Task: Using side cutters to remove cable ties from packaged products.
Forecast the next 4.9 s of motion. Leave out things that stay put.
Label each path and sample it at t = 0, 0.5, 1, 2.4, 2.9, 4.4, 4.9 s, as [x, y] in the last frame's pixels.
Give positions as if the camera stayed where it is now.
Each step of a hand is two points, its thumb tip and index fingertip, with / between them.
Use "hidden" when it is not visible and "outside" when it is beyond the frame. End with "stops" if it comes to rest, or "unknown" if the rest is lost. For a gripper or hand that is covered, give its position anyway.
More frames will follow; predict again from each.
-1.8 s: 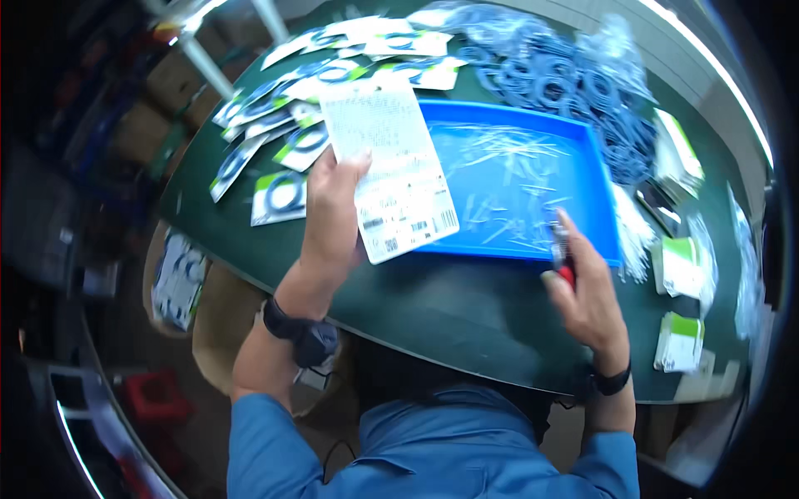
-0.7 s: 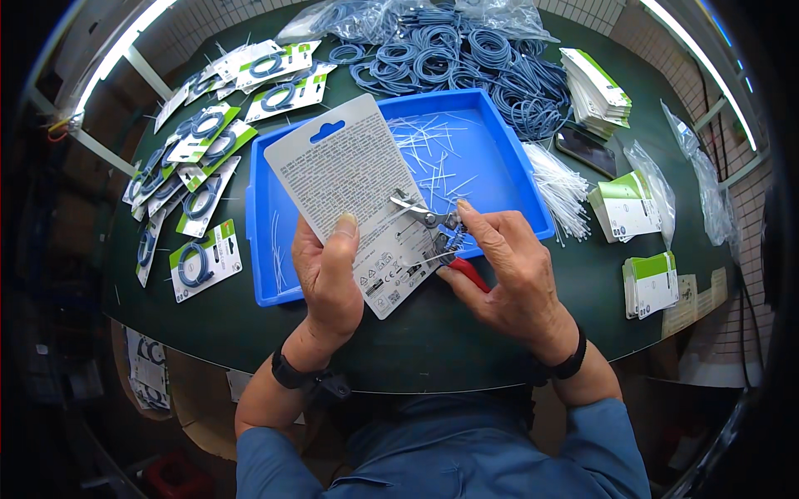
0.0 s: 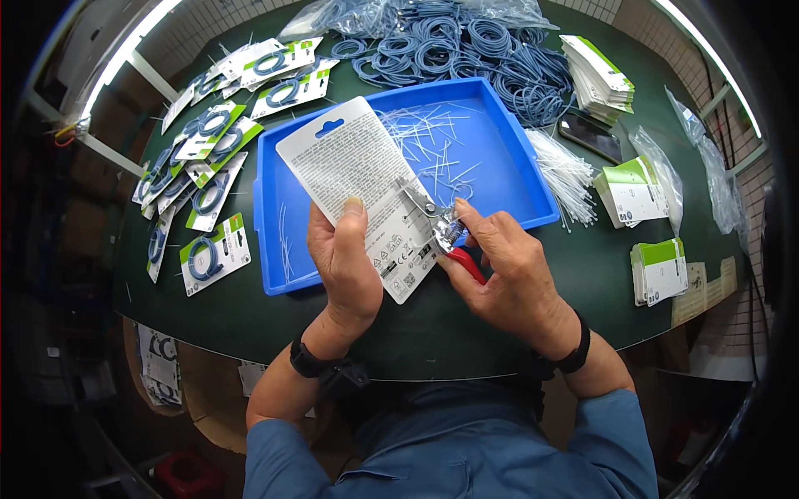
red-handled cutters: [448, 232] [436, 254] [435, 258] [458, 223] [416, 271] [416, 296] [420, 315]
carded blue USB-C cable: [363, 196] [331, 188] [337, 193] [319, 153] [261, 230] [266, 259] [308, 252]
left hand: [348, 201]/[353, 167] [306, 189]/[311, 161] [314, 190]/[325, 164] [284, 160]/[301, 147] [277, 167]/[291, 205] [257, 195]/[296, 231] [323, 203]/[343, 226]
right hand: [452, 263]/[458, 199] [451, 289]/[442, 225] [449, 292]/[441, 230] [460, 259]/[466, 183] [435, 304]/[423, 232] [447, 317]/[418, 267] [396, 307]/[405, 275]

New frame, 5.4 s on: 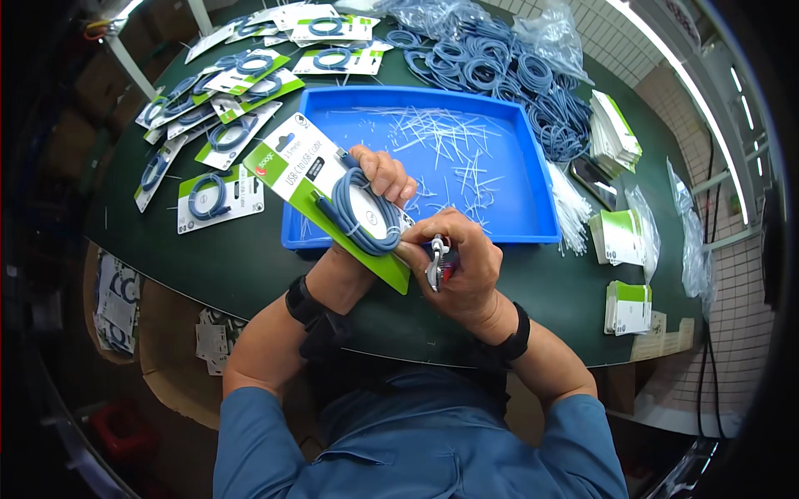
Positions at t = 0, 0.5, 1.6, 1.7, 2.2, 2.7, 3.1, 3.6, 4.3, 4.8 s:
red-handled cutters: [438, 262] [424, 223] [420, 180] [437, 166] [466, 155] [468, 166] [464, 184] [453, 196] [462, 184] [459, 200]
carded blue USB-C cable: [331, 200] [307, 185] [180, 233] [147, 284] hidden hidden hidden hidden hidden hidden
carded blue USB-C cable: [220, 198] [220, 198] [220, 198] [220, 198] [220, 198] [231, 172] [201, 152] [386, 71] [461, 89] [436, 120]
left hand: [354, 168]/[368, 173] [327, 147]/[338, 157] [147, 184]/[185, 201] [112, 236]/[151, 246] [137, 291]/[138, 289] [225, 209]/[214, 169] [184, 200]/[180, 180] [300, 115]/[303, 90] [382, 140]/[386, 119] [386, 150]/[393, 132]
right hand: [395, 246]/[425, 227] [384, 222]/[405, 193] [408, 196]/[418, 161] [432, 182]/[441, 145] [448, 172]/[456, 143] [456, 184]/[448, 144] [460, 215]/[457, 159] [457, 237]/[464, 168] [457, 219]/[482, 155] [460, 235]/[478, 171]

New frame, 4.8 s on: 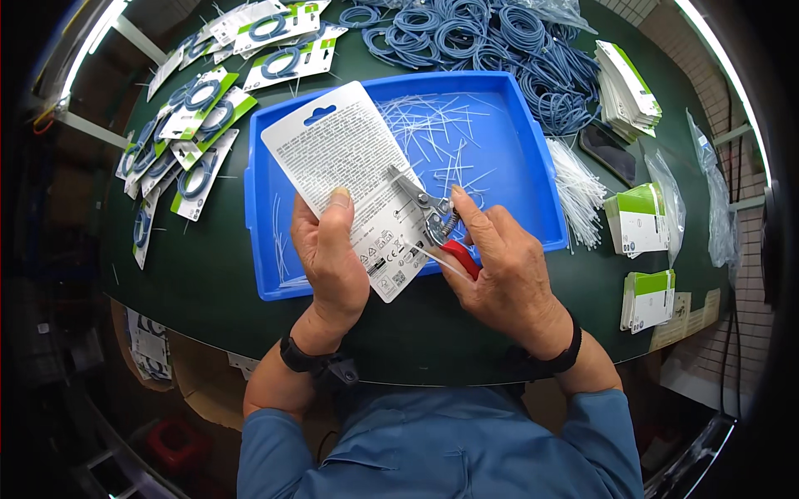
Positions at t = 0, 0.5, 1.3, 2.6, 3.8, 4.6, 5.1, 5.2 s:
red-handled cutters: [438, 222] [429, 247] [413, 254] hidden [451, 225] [389, 262] [366, 309] [365, 308]
carded blue USB-C cable: [351, 190] [314, 180] [313, 178] [348, 174] [307, 139] [217, 244] [215, 255] [213, 259]
left hand: [334, 191]/[344, 158] [285, 174]/[300, 151] [283, 185]/[285, 153] [303, 198]/[333, 159] [299, 158]/[299, 133] [206, 164]/[247, 218] [183, 170]/[234, 231] [170, 182]/[229, 236]
right hand: [445, 259]/[456, 187] [441, 280]/[434, 209] [429, 288]/[430, 219] unknown

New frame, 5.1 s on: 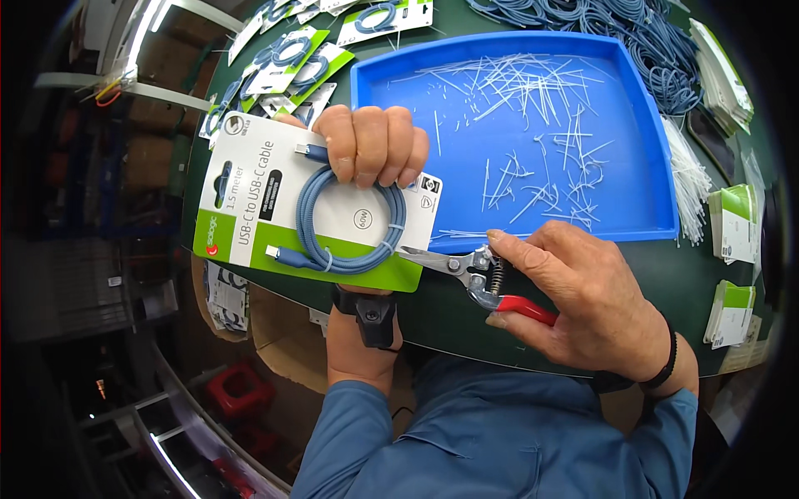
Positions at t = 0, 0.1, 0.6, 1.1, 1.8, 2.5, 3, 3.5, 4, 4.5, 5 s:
red-handled cutters: [481, 277] [479, 276] [485, 261] [533, 214] [527, 207] [569, 163] [589, 141] [602, 135] [593, 132] [571, 200] [668, 196]
carded blue USB-C cable: [317, 203] [313, 208] [323, 230] [367, 205] [392, 226] [362, 206] [339, 105] [220, 203] [280, 345] hidden hidden
left hand: [277, 112]/[341, 179] [262, 124]/[334, 183] [254, 162]/[337, 181] [337, 163]/[390, 172] [359, 171]/[425, 188] [315, 157]/[386, 169] [293, 128]/[315, 100] [220, 223]/[215, 202] [237, 320]/[227, 313] [368, 130]/[360, 120] [508, 59]/[499, 59]
right hand: [505, 316]/[498, 239] [504, 317]/[495, 239] [515, 300]/[499, 230] [505, 257]/[513, 208] [497, 247]/[505, 216] [549, 185]/[560, 153] [579, 160]/[587, 123] [577, 159]/[577, 118] [568, 162]/[564, 118] [535, 233]/[539, 202] [608, 203]/[613, 177]

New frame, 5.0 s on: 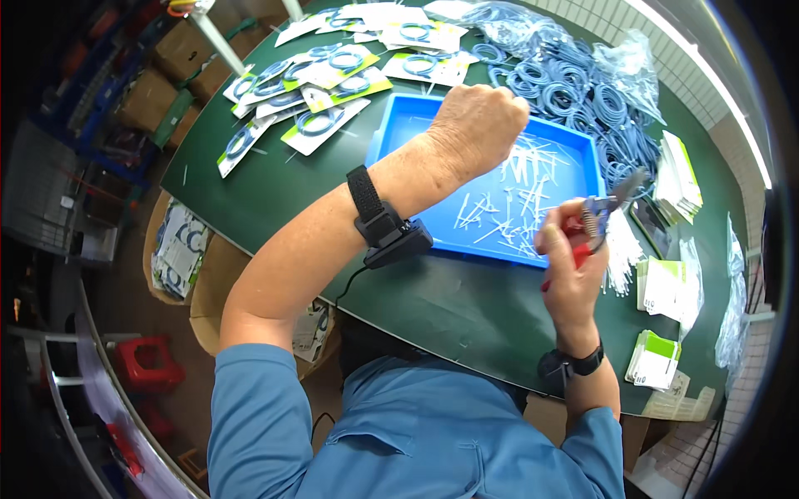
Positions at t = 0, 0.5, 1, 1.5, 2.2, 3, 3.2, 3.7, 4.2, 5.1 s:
red-handled cutters: [593, 222] [585, 201] [486, 219] [431, 231] [446, 230] [489, 224] [485, 206] [496, 224] [532, 227] [582, 242]
left hand: [510, 126]/[504, 124] [558, 382]/[562, 367] outside outside/[183, 6] outside outside outside [611, 184]/[596, 98] [596, 110]/[554, 64] [589, 88]/[558, 26]
right hand: [551, 220]/[557, 208] [559, 219]/[555, 205] [445, 261]/[446, 230] [392, 282]/[387, 249] [395, 284]/[401, 259] [420, 263]/[438, 228] [427, 253]/[428, 218] [440, 221]/[454, 214] [467, 219]/[490, 214] [495, 251]/[536, 214]

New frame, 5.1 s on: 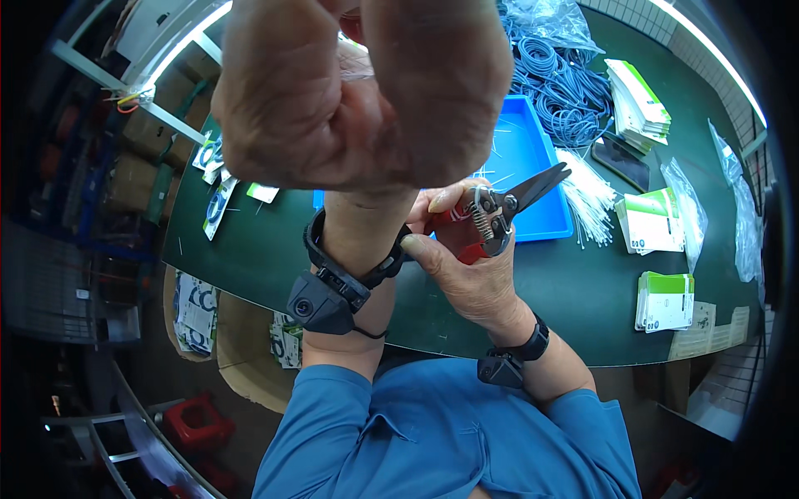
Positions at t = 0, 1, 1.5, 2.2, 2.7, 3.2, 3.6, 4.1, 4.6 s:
red-handled cutters: [489, 216] [479, 228] [473, 223] [470, 219] [444, 205] [477, 174] [466, 194] [449, 216] [496, 208]
left hand: [402, 72]/[341, 37] outside/[424, 2] [525, 9]/[522, 18] [487, 80]/[480, 85] [478, 76]/[471, 81] [500, 80]/[498, 75] [482, 69]/[480, 60] [491, 86]/[492, 83] [455, 54]/[450, 51]
right hand: [397, 254]/[428, 206] [400, 265]/[432, 230] [415, 249]/[433, 222] [404, 243]/[430, 214] [387, 220]/[406, 210] [418, 199]/[435, 187] [407, 225]/[431, 203] [393, 253]/[417, 216] [441, 225]/[444, 202]

